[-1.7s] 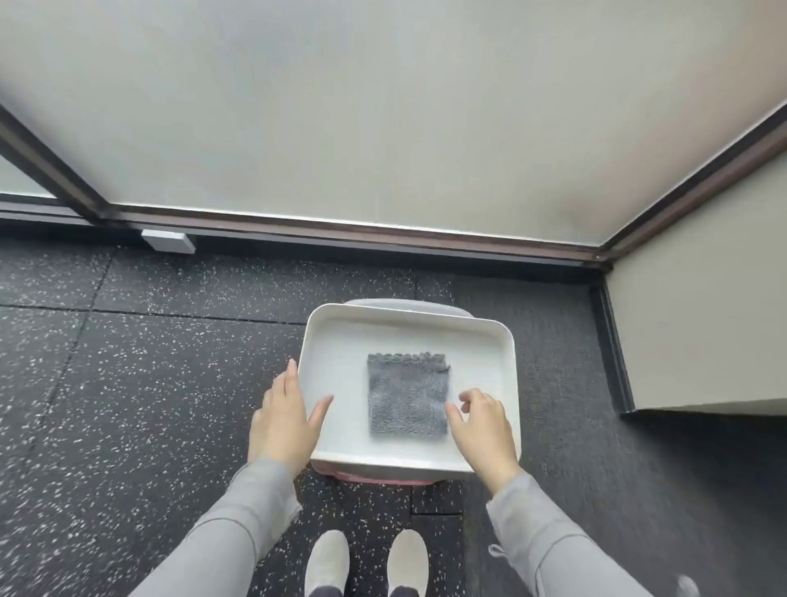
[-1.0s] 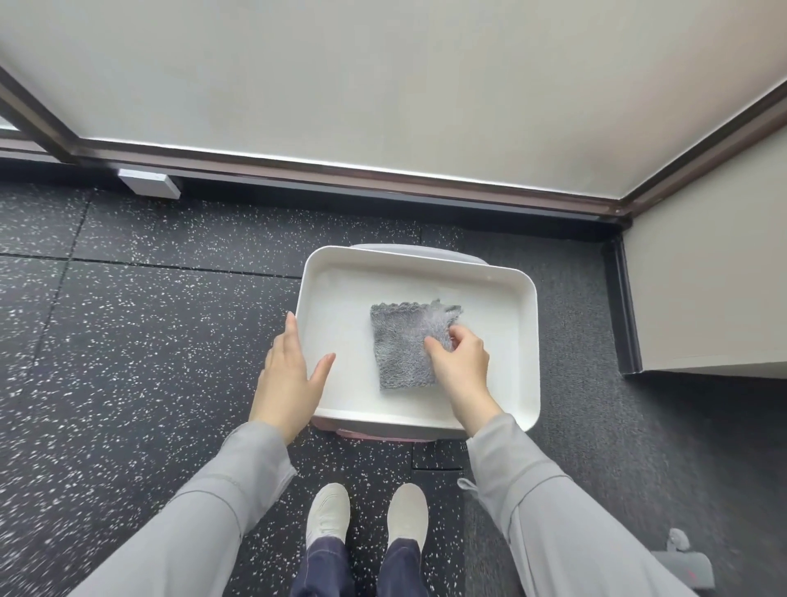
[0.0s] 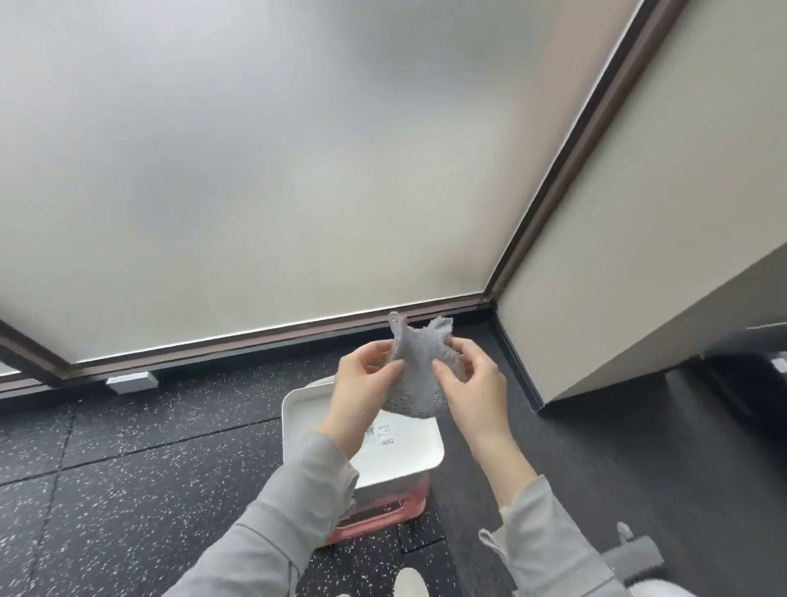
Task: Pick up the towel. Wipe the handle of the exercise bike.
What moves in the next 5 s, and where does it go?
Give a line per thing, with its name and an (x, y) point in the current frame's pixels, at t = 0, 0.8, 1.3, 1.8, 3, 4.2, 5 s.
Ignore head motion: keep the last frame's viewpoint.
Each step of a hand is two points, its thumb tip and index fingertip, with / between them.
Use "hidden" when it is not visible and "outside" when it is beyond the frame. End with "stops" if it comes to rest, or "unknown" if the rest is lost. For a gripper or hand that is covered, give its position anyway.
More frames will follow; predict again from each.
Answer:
gray towel: (419, 367) outside hidden hidden hidden hidden outside
left hand: (402, 364)/(407, 345) outside unknown
right hand: (434, 358)/(440, 336) outside unknown

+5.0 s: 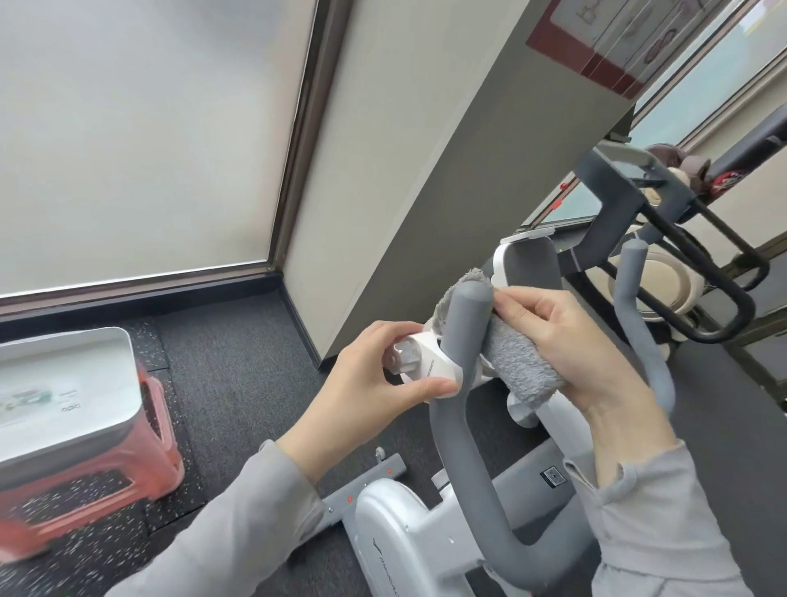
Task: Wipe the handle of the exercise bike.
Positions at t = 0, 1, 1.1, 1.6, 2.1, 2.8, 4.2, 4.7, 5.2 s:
gray towel: (507, 345) (469, 390) (474, 419) (474, 460) (486, 440) (499, 485) (453, 462) (433, 446) (439, 441)
left hand: (456, 386)/(433, 328) (446, 390)/(433, 302) (449, 373)/(446, 282) (473, 385)/(486, 339) (475, 383)/(487, 343) (474, 373)/(490, 345) (466, 378)/(484, 354) (461, 368)/(480, 349) (464, 370)/(480, 346)
right hand: (491, 296)/(469, 307) (478, 385)/(475, 360) (484, 403)/(481, 379) (478, 424)/(472, 410) (479, 415)/(475, 397) (516, 441)/(510, 424) (438, 472)/(440, 458) (423, 425)/(432, 418) (435, 434)/(443, 425)

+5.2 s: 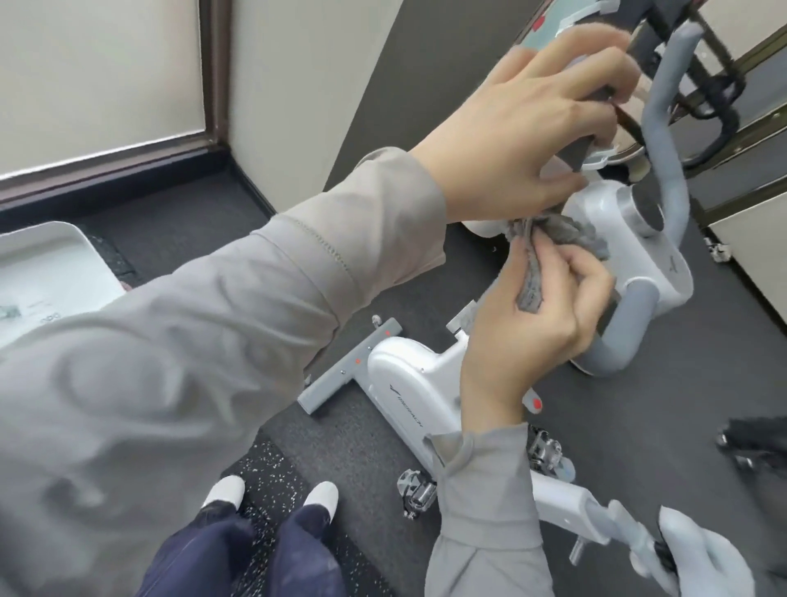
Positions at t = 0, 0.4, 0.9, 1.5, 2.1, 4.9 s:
gray towel: (539, 256) (590, 316) (626, 349) (647, 342) (669, 337) (516, 224)
left hand: (585, 164)/(594, 137) (598, 174)/(598, 142) (588, 304)/(574, 272) (624, 337)/(584, 310) (643, 345)/(600, 319) (615, 151)/(576, 163)
right hand: (534, 250)/(541, 239) (594, 301)/(604, 292) (628, 317)/(629, 306) (642, 319)/(643, 306) (672, 311)/(671, 300) (522, 236)/(536, 235)

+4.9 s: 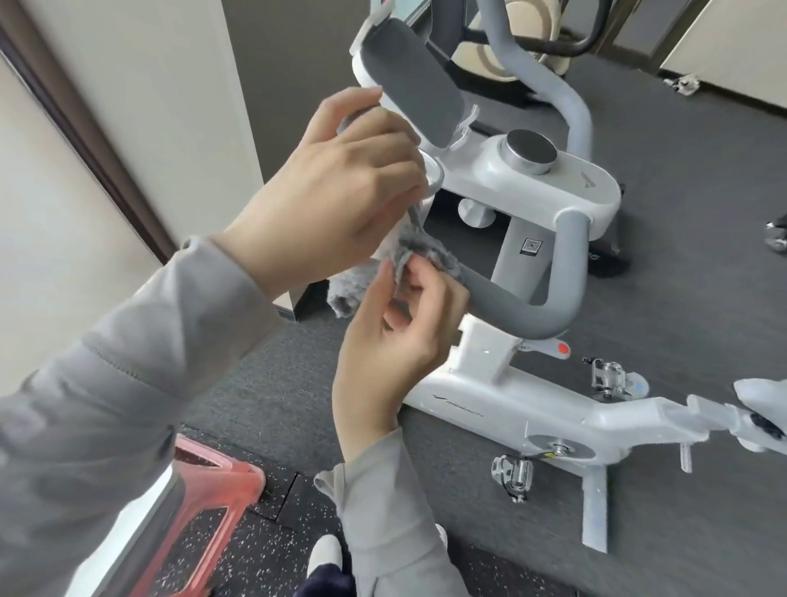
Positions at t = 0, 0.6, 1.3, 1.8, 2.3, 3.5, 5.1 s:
gray towel: (387, 265) (482, 296) (463, 290) (531, 333) (563, 299) (574, 242) (594, 322)
left hand: (416, 172)/(405, 187) (410, 169)/(401, 190) (407, 174)/(401, 191) (489, 269)/(471, 285) (504, 268)/(489, 297) (519, 274)/(491, 294) (531, 311)/(492, 287)
right hand: (399, 271)/(410, 265) (501, 265)/(507, 250) (448, 244)/(422, 236) (505, 281)/(484, 294) (548, 289)/(525, 286) (575, 242)/(560, 229) (621, 320)/(613, 306)

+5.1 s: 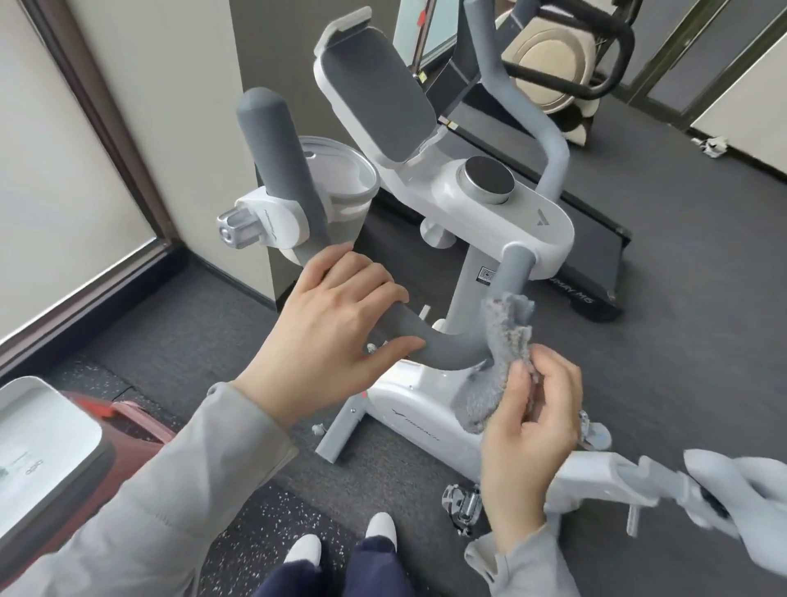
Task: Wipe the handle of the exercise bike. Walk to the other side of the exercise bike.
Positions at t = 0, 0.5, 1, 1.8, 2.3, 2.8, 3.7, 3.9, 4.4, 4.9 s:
gray towel: (498, 359) (460, 370) (423, 380) outside outside outside outside outside outside outside
left hand: (426, 337)/(400, 306) (421, 335)/(397, 302) (386, 334)/(396, 291) (392, 519)/(394, 484) outside outside outside outside outside outside

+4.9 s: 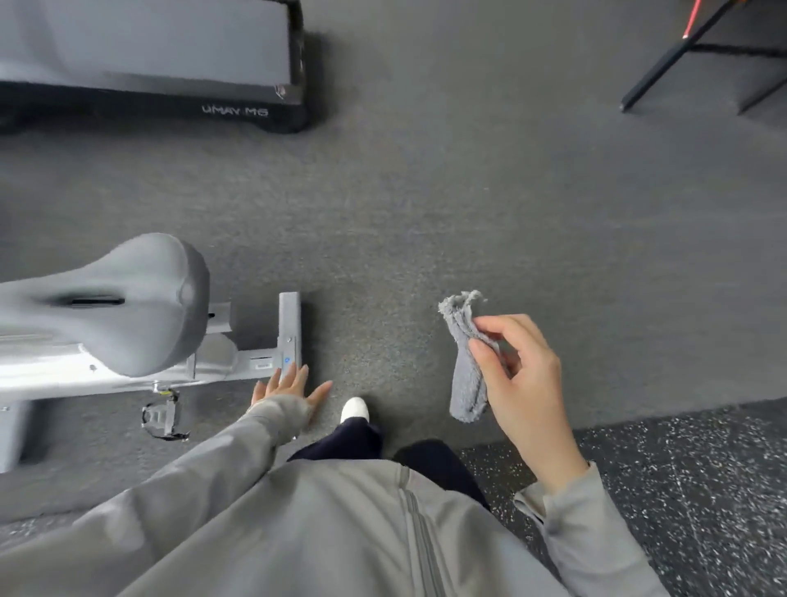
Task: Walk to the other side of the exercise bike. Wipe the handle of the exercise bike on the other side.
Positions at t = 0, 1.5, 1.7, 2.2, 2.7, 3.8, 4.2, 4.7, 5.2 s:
gray towel: (466, 357) outside outside outside outside outside outside outside outside
left hand: (296, 405)/(316, 365) (220, 114)/(203, 135) (183, 110)/(167, 132) (105, 110)/(95, 142) (26, 124)/(24, 162) outside outside outside outside
right hand: (475, 340)/(466, 326) outside outside outside outside outside unknown

